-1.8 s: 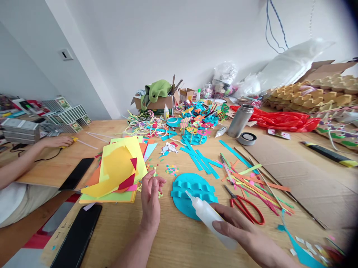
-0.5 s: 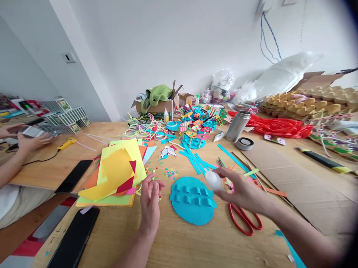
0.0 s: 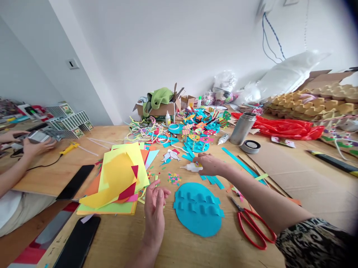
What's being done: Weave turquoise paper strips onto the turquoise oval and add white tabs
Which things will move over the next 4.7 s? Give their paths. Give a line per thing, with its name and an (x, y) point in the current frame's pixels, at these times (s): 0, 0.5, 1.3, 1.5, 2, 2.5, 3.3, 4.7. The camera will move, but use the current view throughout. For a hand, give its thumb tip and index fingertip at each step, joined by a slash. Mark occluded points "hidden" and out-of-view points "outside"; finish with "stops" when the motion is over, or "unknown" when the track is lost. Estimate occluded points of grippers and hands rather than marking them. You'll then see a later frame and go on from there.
turquoise paper strip: hidden hidden hidden hidden (216, 172) (216, 172) (217, 173) (187, 219)
left hand: (160, 188)/(159, 181) (160, 189)/(160, 181) (165, 189)/(162, 180) (165, 189)/(162, 180) (167, 191)/(164, 182) (168, 191)/(164, 183) (169, 191)/(165, 183) (179, 202)/(174, 187)
right hand: (202, 173)/(193, 164) (201, 171)/(192, 163) (201, 173)/(193, 156) (205, 166)/(200, 151) (225, 176)/(223, 177) (217, 171)/(219, 172) (216, 174)/(219, 172) (205, 217)/(210, 226)

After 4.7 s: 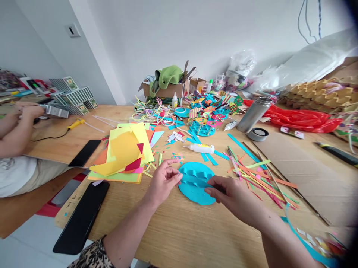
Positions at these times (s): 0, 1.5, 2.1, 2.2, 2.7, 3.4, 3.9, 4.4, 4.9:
turquoise paper strip: (196, 181) (189, 177) stops
left hand: (184, 174)/(179, 162) (175, 177)/(174, 164) (168, 190)/(180, 171) (167, 190)/(180, 171) (169, 192)/(183, 176) (171, 192)/(185, 179) stops
right hand: (207, 188)/(210, 195) (197, 185)/(202, 199) (196, 187)/(203, 199) (196, 187)/(203, 199) (196, 187)/(202, 198) (195, 187)/(201, 198) (195, 187)/(200, 197) (194, 185)/(199, 197) (195, 185)/(199, 194)

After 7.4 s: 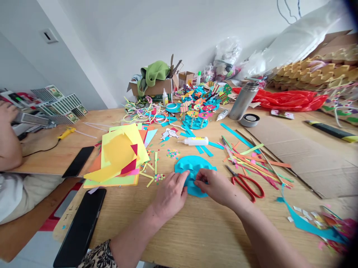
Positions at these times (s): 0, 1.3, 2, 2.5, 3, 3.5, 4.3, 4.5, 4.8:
right hand: (197, 182)/(197, 184) (195, 183)/(192, 181) (194, 188)/(193, 188) stops

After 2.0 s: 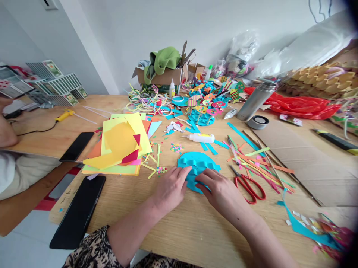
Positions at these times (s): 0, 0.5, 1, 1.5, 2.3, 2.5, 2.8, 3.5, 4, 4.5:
right hand: (197, 184)/(195, 184) (198, 183)/(193, 184) (200, 183)/(193, 184) (200, 182)/(193, 183) (203, 181)/(192, 184) (204, 181)/(193, 184) (204, 182)/(193, 184) (203, 181)/(194, 186) stops

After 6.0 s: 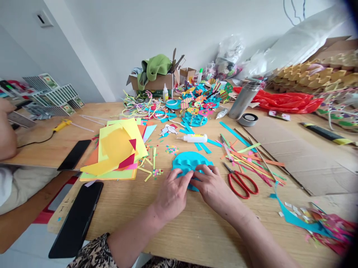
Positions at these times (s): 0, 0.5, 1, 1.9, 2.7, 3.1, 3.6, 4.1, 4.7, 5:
left hand: (181, 186)/(194, 172) (182, 186)/(195, 171) (180, 186)/(195, 171) (193, 184)/(194, 180) (196, 183)/(193, 186) (193, 181)/(192, 186) (192, 180)/(192, 186) (193, 180)/(192, 186) (193, 183)/(192, 187) (193, 185)/(194, 186)
right hand: (192, 184)/(191, 185) (200, 177)/(195, 177) (211, 187)/(210, 180) (205, 178)/(204, 180) (203, 178)/(204, 179) (204, 178)/(202, 175) (205, 180)/(204, 181) (204, 181)/(206, 183) (205, 178)/(200, 182) (205, 178)/(202, 182)

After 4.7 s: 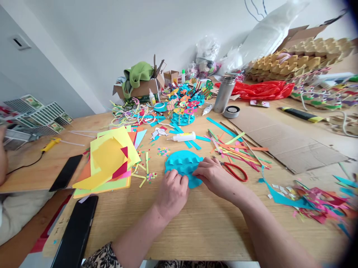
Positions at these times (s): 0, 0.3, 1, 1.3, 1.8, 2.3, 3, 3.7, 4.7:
left hand: (186, 181)/(186, 185) (186, 183)/(187, 183) (185, 179)/(185, 185) (189, 182)/(186, 185) (185, 179)/(185, 185) (186, 179)/(185, 185) (189, 185)/(190, 178) (194, 190)/(194, 179) (194, 190)/(194, 179)
right hand: (197, 175)/(193, 178) (196, 174)/(194, 178) (197, 173)/(193, 175) (196, 171)/(193, 173) (197, 174)/(194, 178) (198, 175)/(193, 177) (196, 175)/(192, 178) (196, 174)/(191, 177) (202, 167)/(198, 170)

